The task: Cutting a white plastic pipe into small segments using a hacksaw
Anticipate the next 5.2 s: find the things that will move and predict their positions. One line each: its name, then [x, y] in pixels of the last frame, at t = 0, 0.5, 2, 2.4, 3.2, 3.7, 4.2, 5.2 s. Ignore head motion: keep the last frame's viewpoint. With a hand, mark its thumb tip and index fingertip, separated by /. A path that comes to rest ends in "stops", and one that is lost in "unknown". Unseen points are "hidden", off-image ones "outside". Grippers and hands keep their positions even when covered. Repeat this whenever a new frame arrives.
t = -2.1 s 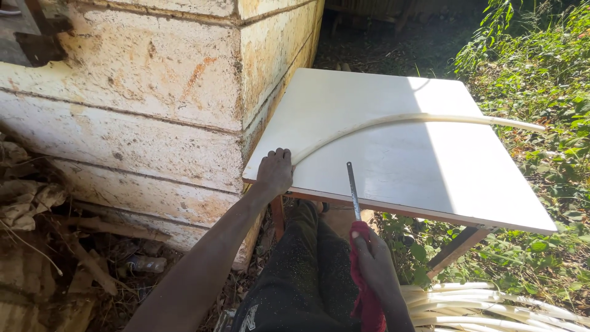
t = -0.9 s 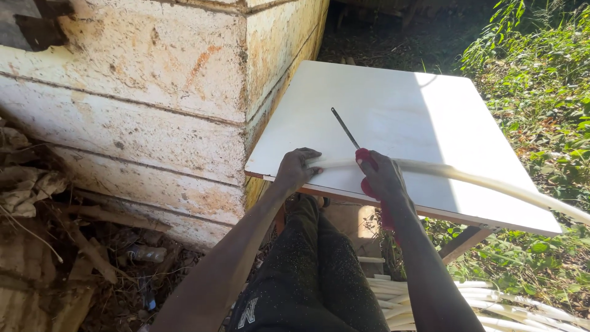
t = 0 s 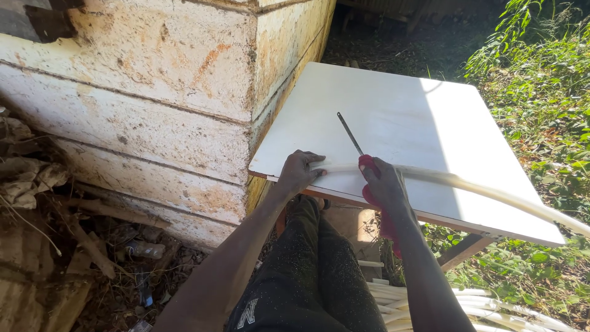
long curved white plastic pipe: [455, 181] [453, 183] [455, 188] [458, 189] [458, 190] [458, 190] [460, 200] [454, 189]
hacksaw blade with red cloth handle: [363, 158] [352, 180] [344, 187] [345, 191] [349, 196] [348, 198] [343, 182] [341, 183]
left hand: [324, 170]/[325, 156] [325, 173]/[330, 166] [327, 174]/[330, 171] stops
right hand: [362, 168]/[366, 166] [350, 190]/[355, 198] [346, 197]/[352, 206] [343, 202]/[350, 210] [347, 210]/[353, 217] [347, 214]/[352, 220] [341, 192]/[346, 203] [338, 200]/[343, 206]

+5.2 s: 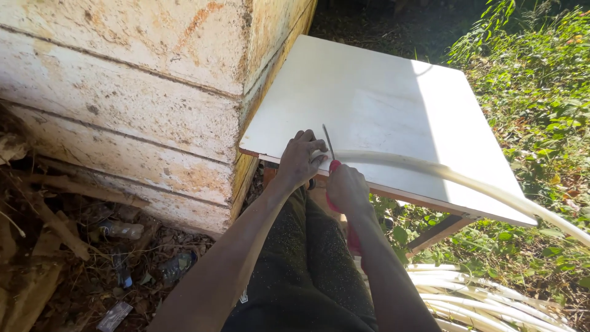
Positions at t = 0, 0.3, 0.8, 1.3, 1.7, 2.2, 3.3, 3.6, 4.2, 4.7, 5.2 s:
long curved white plastic pipe: [446, 172] [446, 171] [447, 171] [447, 171] [448, 177] [443, 168] [444, 177] [445, 178] [464, 181] stops
hacksaw blade with red cloth handle: [335, 164] [343, 179] [338, 164] [340, 168] [341, 172] [348, 190] [342, 183] [343, 184] [339, 181] [331, 171] [322, 219]
short white pipe segment: hidden hidden hidden hidden hidden hidden hidden hidden [317, 155] outside hidden
left hand: [327, 157]/[325, 154] [327, 157]/[325, 154] [331, 159]/[329, 156] [330, 159]/[328, 156] [331, 160]/[330, 158] [332, 157]/[330, 155] [332, 161]/[335, 147] [334, 163]/[332, 151] [326, 160]/[325, 148] outside [410, 177]/[423, 169]
right hand: [332, 181]/[336, 187] [341, 195]/[343, 204] [340, 176]/[342, 186] [339, 178]/[342, 190] [334, 186]/[337, 194] [351, 208]/[354, 216] [341, 192]/[342, 206] [342, 194]/[344, 208] [336, 191]/[338, 204] [367, 225]/[367, 229] [329, 194]/[323, 198]

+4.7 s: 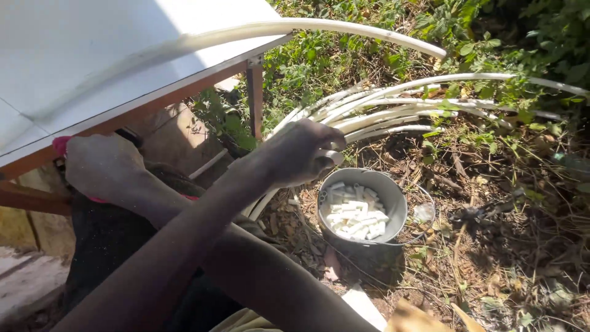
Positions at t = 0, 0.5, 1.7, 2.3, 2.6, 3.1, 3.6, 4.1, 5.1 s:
long curved white plastic pipe: [244, 31] [244, 31] [210, 50] [206, 50] [187, 39] [199, 51] [178, 33] [180, 35] [176, 44]
hacksaw blade with red cloth handle: [61, 144] [125, 196] [92, 148] [78, 143] [51, 130] [65, 147] [82, 150] [57, 148] [44, 147]
left hand: [332, 160]/[346, 146] [120, 89]/[123, 67] [37, 122]/[41, 123] [29, 123]/[36, 131] [17, 119]/[25, 132] [2, 117]/[17, 131] [20, 125]/[18, 124] [11, 121]/[16, 125] outside/[1, 131]
right hand: [172, 161]/[178, 163] [97, 168]/[104, 173] [97, 166]/[122, 165] [87, 162]/[116, 169] [59, 144]/[86, 152] [69, 162]/[99, 166] [88, 165]/[117, 170] [70, 167]/[98, 167] [56, 160]/[86, 168]

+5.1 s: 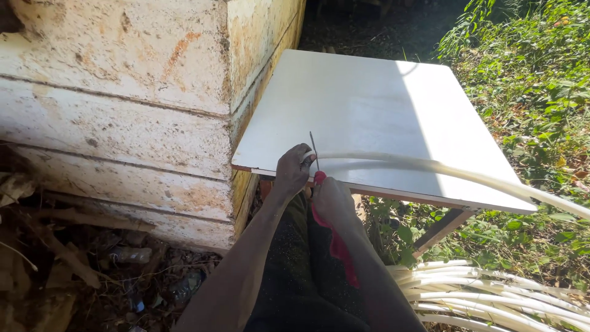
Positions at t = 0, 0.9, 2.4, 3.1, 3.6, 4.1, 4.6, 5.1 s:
long curved white plastic pipe: [435, 166] [435, 172] [413, 152] [427, 157] [424, 158] [424, 161] stops
hacksaw blade with red cloth handle: [319, 175] [314, 182] [294, 181] [323, 147] [323, 150] [326, 151] [332, 161] [319, 174]
left hand: [315, 153]/[311, 157] [303, 143]/[302, 149] [252, 139]/[256, 140] [299, 152]/[295, 141] [293, 157]/[293, 144] stops
right hand: [320, 185]/[323, 197] [315, 189]/[320, 204] [294, 191]/[300, 204] [324, 155]/[325, 147] [325, 159]/[327, 149] [323, 161]/[326, 163] [328, 170]/[335, 178] [322, 184]/[329, 194]

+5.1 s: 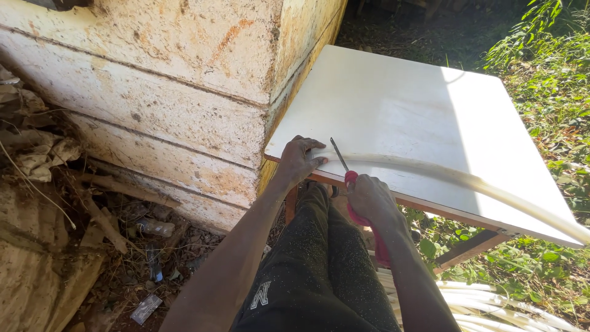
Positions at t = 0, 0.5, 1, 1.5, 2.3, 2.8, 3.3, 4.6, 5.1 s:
right hand: [352, 186]/[357, 197] [350, 185]/[355, 196] [350, 185]/[355, 194] [351, 185]/[354, 195] [346, 181]/[354, 188] [340, 178]/[347, 187] [344, 192]/[348, 203] [350, 193]/[356, 203] [344, 178]/[350, 189]

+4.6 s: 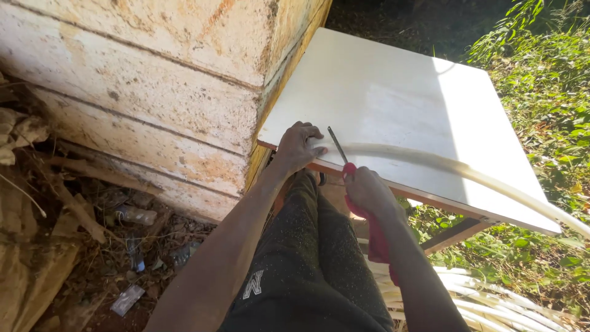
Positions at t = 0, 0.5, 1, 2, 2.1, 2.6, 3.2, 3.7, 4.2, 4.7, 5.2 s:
long curved white plastic pipe: [460, 168] [462, 166] [462, 172] [463, 176] [464, 174] [466, 177] [465, 169] [486, 181] stops
hacksaw blade with red cloth handle: [348, 167] [340, 157] [345, 163] [350, 171] [343, 159] [349, 166] [351, 171] [356, 183] [330, 213] [336, 165] [347, 183]
short white pipe segment: hidden hidden hidden hidden hidden hidden hidden [327, 149] [451, 211] outside hidden
left hand: [322, 148]/[324, 137] [323, 150]/[324, 139] [326, 150]/[326, 140] [328, 152]/[329, 142] [328, 151]/[328, 140] [330, 148]/[329, 137] [333, 154]/[332, 143] [329, 154]/[332, 141] [442, 193]/[429, 203] outside [336, 156]/[335, 136]
right hand: [345, 182]/[349, 192] [338, 167]/[343, 178] [338, 185]/[344, 193] [342, 184]/[348, 193] [340, 170]/[345, 181] [344, 177]/[350, 189] [344, 183]/[347, 194] [350, 194]/[353, 205] [337, 194]/[336, 195] [372, 225]/[372, 231] [344, 193]/[349, 206]

